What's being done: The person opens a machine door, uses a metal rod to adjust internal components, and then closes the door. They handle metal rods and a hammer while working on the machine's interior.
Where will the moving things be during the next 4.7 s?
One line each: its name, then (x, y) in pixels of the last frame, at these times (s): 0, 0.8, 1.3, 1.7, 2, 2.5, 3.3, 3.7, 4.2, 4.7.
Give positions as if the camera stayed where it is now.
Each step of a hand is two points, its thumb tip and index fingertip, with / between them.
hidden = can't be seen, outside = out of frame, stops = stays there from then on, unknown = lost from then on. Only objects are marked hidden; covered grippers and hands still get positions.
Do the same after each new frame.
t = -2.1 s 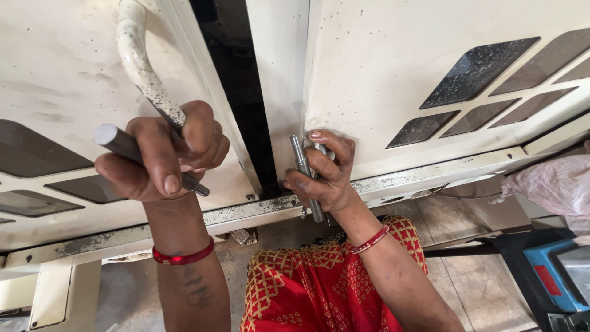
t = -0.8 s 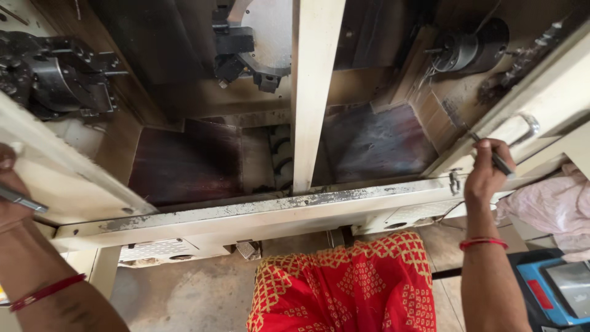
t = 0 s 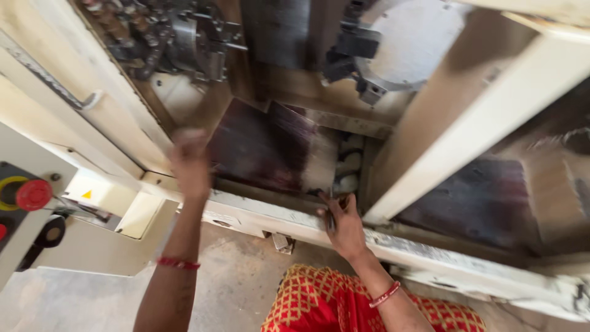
short steel rod: hidden (296, 111) (256, 169) (263, 162) (264, 158) (260, 162) (253, 162) (285, 190) (491, 243) (471, 228)
short steel rod: (330, 212) (336, 192) (287, 65) (257, 5) outside (246, 9) (246, 25) (246, 25) hidden hidden
short steel rod: (235, 46) (300, 117) (262, 166) (269, 158) (271, 154) (266, 153) (260, 158) (292, 181) (520, 166) (533, 123)
short steel rod: outside outside outside outside outside outside outside outside outside (575, 109)
left hand: (202, 138)/(198, 130) (276, 116)/(292, 107) (253, 178)/(259, 160) (259, 171)/(264, 149) (260, 167)/(264, 144) (257, 170)/(260, 147) (252, 170)/(254, 152) (297, 183)/(296, 175) (542, 166)/(542, 176) (548, 99)/(552, 106)
right hand: (322, 215)/(323, 196) (331, 198)/(332, 191) (319, 66)/(324, 61) (275, 16)/(295, 11) (255, 5)/outside (236, 47)/(258, 25) (245, 44)/(279, 20) (313, 220)/(314, 195) (472, 232)/(475, 233) (462, 232)/(476, 225)

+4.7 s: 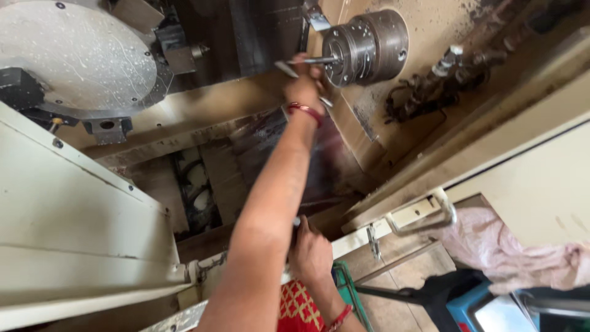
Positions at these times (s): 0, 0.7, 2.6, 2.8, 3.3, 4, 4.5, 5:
cream sliding machine door: (479, 157) (479, 157) (479, 157) (479, 157) (479, 157) (479, 157) (479, 157) (438, 188)
short steel rod: (297, 224) (295, 223) hidden hidden (340, 66) stops
short steel rod: (302, 83) (256, 275) (270, 269) (271, 272) (272, 269) (278, 277) (282, 275) (271, 268)
short steel rod: (318, 60) (247, 284) (256, 270) (259, 271) (262, 269) (265, 275) (269, 274) (260, 275)
left hand: (297, 58)/(306, 60) (251, 285)/(253, 263) (263, 274)/(262, 251) (264, 278)/(264, 252) (268, 279)/(265, 257) (272, 284)/(269, 263) (274, 282)/(271, 263) (265, 276)/(264, 260)

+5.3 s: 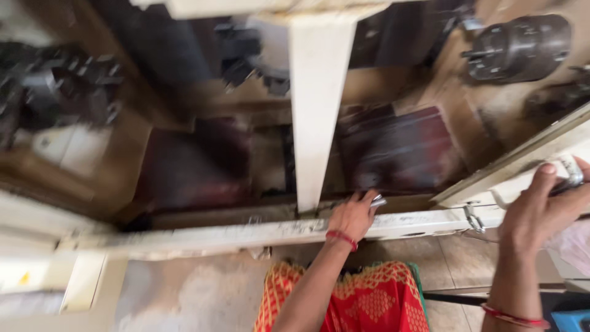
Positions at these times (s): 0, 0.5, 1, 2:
cream sliding machine door: (32, 217) (32, 217) (32, 217) (64, 173)
cream sliding machine door: (530, 166) (418, 181) (379, 183) (405, 157)
short steel rod: (377, 202) (250, 229) (33, 323) outside
short steel rod: (374, 197) hidden hidden outside
left hand: (374, 205)/(375, 192) (263, 240)/(270, 226) (33, 329)/outside (16, 151)/(24, 153)
right hand: (554, 173)/(568, 161) (432, 180)/(449, 167) (387, 177)/(405, 167) (378, 170)/(398, 145)

